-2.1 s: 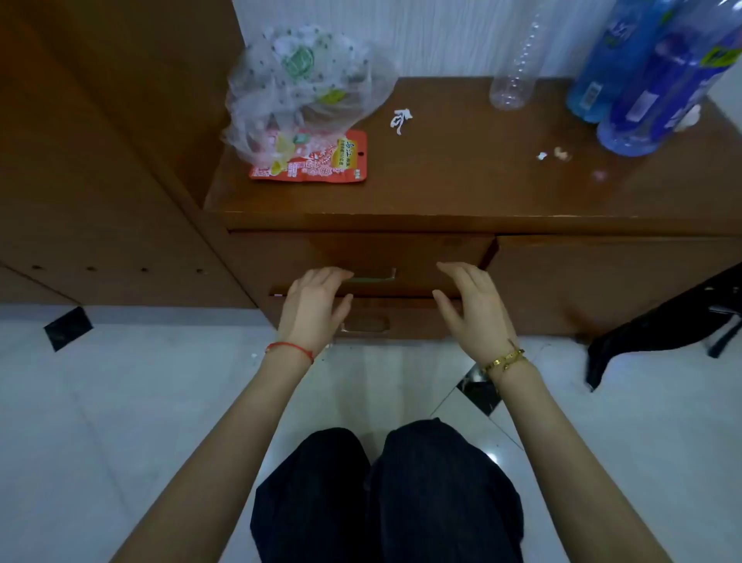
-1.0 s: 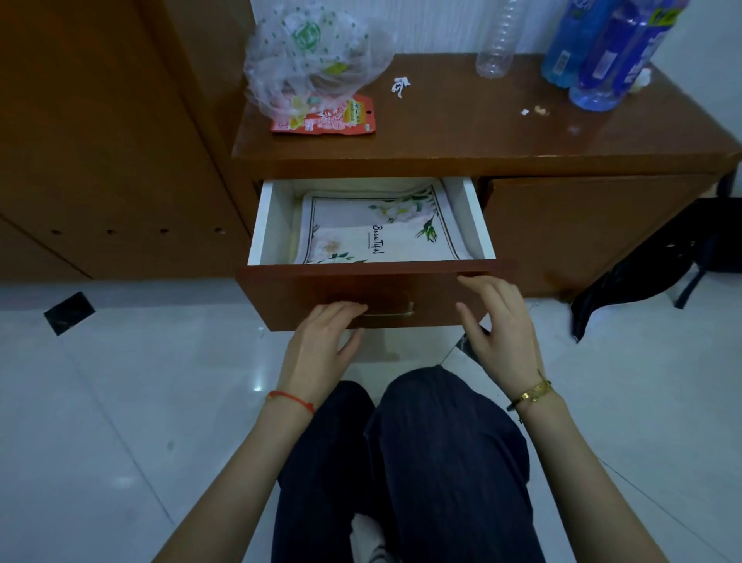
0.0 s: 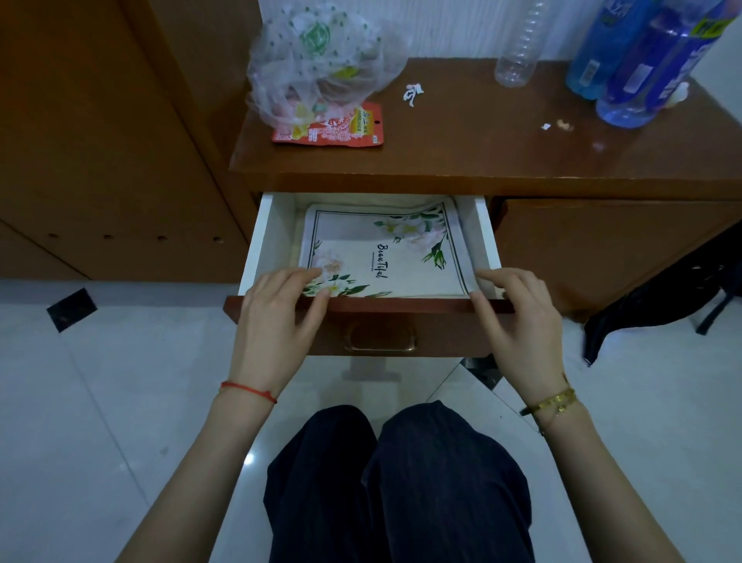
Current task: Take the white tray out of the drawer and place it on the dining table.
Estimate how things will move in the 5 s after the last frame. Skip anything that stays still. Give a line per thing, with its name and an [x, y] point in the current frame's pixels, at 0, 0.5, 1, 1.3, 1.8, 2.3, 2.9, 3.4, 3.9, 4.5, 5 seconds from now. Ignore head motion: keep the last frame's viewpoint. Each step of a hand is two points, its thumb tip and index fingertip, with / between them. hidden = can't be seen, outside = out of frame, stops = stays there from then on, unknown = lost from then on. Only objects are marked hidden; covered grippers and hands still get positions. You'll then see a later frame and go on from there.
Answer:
white floral tray with 'Beautiful' lettering: [381, 255] [381, 255] [381, 253] [378, 249] [360, 241] [375, 266] hidden hidden hidden hidden hidden
left hand: [322, 290]/[320, 274] [318, 270]/[300, 270] [328, 284]/[301, 290] [312, 273]/[297, 260] [266, 272]/[262, 253] [252, 315]/[247, 287] unknown
right hand: [477, 292]/[480, 273] [442, 252]/[461, 239] [443, 261]/[460, 254] [445, 265]/[461, 254] [446, 269]/[466, 259] [497, 328]/[495, 303] unknown

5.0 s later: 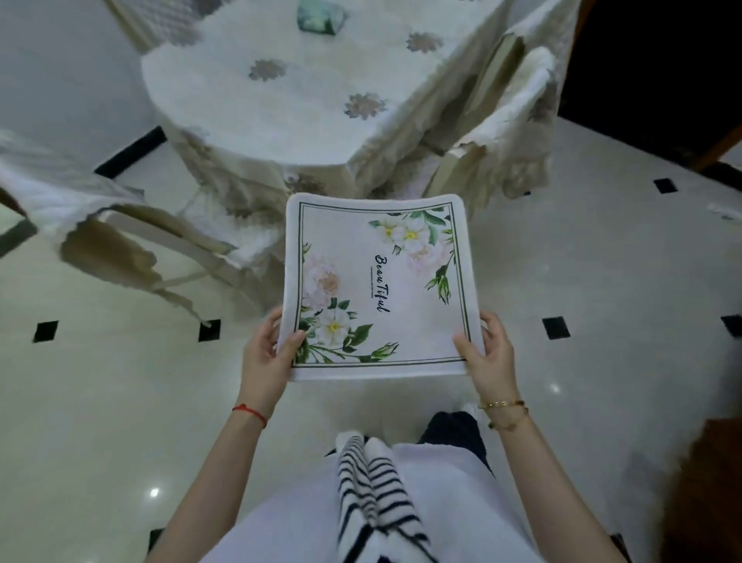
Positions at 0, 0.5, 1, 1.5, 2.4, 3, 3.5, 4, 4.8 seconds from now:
white floral tray with 'Beautiful' lettering: [379, 284] [196, 254] [13, 194] outside outside outside outside outside outside
left hand: [303, 332]/[296, 310] [129, 323]/[106, 304] outside outside outside outside outside outside outside
right hand: [454, 336]/[463, 315] [272, 268]/[270, 243] [101, 190]/[95, 167] outside outside outside outside outside outside

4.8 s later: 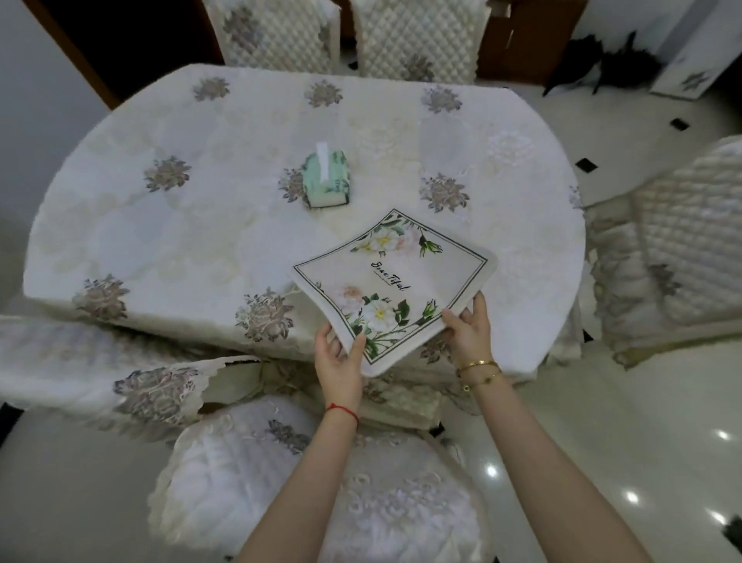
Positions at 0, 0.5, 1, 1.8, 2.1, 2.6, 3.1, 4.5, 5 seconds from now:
white floral tray with 'Beautiful' lettering: [392, 281] [397, 285] [378, 271] [388, 271] stops
left hand: [364, 338]/[336, 319] [344, 308]/[323, 289] [341, 301]/[301, 283] [321, 305]/[305, 294] [321, 295]/[310, 288] [364, 244]/[361, 219] [366, 242]/[361, 216] [349, 312]/[330, 279] [360, 292]/[345, 257]
right hand: [440, 314]/[461, 286] [458, 315]/[468, 286] [431, 291]/[451, 272] [451, 283]/[463, 257] [442, 279]/[461, 262] [397, 244]/[408, 224] [401, 241]/[415, 218] [390, 314]/[416, 282] [402, 298]/[424, 267]

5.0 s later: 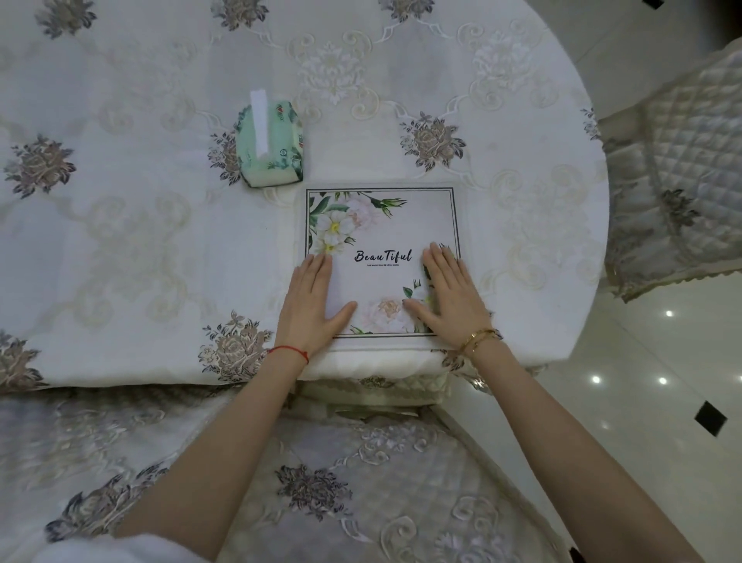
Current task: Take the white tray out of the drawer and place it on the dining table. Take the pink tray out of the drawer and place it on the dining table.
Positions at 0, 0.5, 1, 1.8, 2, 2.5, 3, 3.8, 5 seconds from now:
left hand: [354, 298]/[325, 253] [356, 244]/[323, 198] [362, 255]/[345, 215] [356, 324]/[325, 279] [356, 325]/[324, 280] [344, 348]/[315, 309] [370, 445]/[358, 399] outside/[515, 545] outside
right hand: [408, 297]/[429, 251] [383, 233]/[402, 191] [379, 247]/[398, 205] [388, 316]/[407, 269] [404, 326]/[423, 280] [455, 340]/[473, 297] [528, 424]/[529, 377] outside outside

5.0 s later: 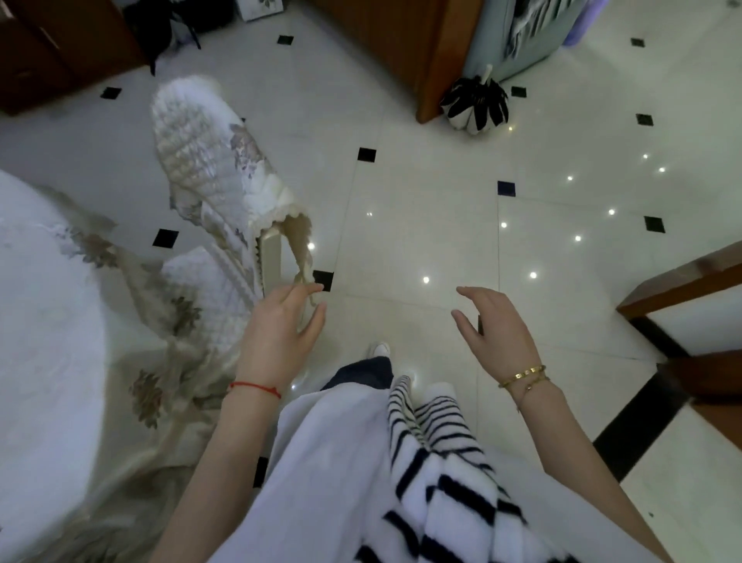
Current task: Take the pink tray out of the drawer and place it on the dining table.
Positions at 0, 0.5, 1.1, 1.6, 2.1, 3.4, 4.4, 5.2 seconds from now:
left hand: [320, 306]/[317, 289] [326, 143]/[323, 135] [264, 24]/[256, 26] outside outside outside outside outside
right hand: [457, 314]/[461, 293] [440, 144]/[441, 135] [361, 0]/outside outside outside outside outside outside

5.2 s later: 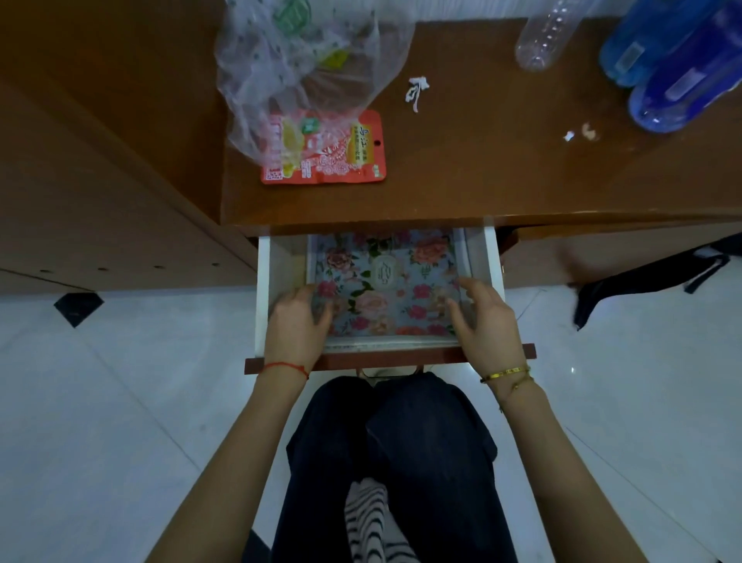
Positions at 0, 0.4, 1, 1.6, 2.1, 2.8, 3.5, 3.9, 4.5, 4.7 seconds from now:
pink rose-patterned tray: [385, 276] [385, 276] [385, 278] [375, 277] [374, 343] hidden hidden hidden hidden hidden
left hand: [328, 303]/[318, 291] [328, 317]/[308, 311] [329, 315]/[309, 309] [297, 319]/[287, 309] [251, 423]/[246, 403] unknown
right hand: [449, 300]/[457, 281] [444, 312]/[456, 292] [450, 303]/[464, 293] [453, 319]/[467, 303] [487, 406]/[503, 379] unknown

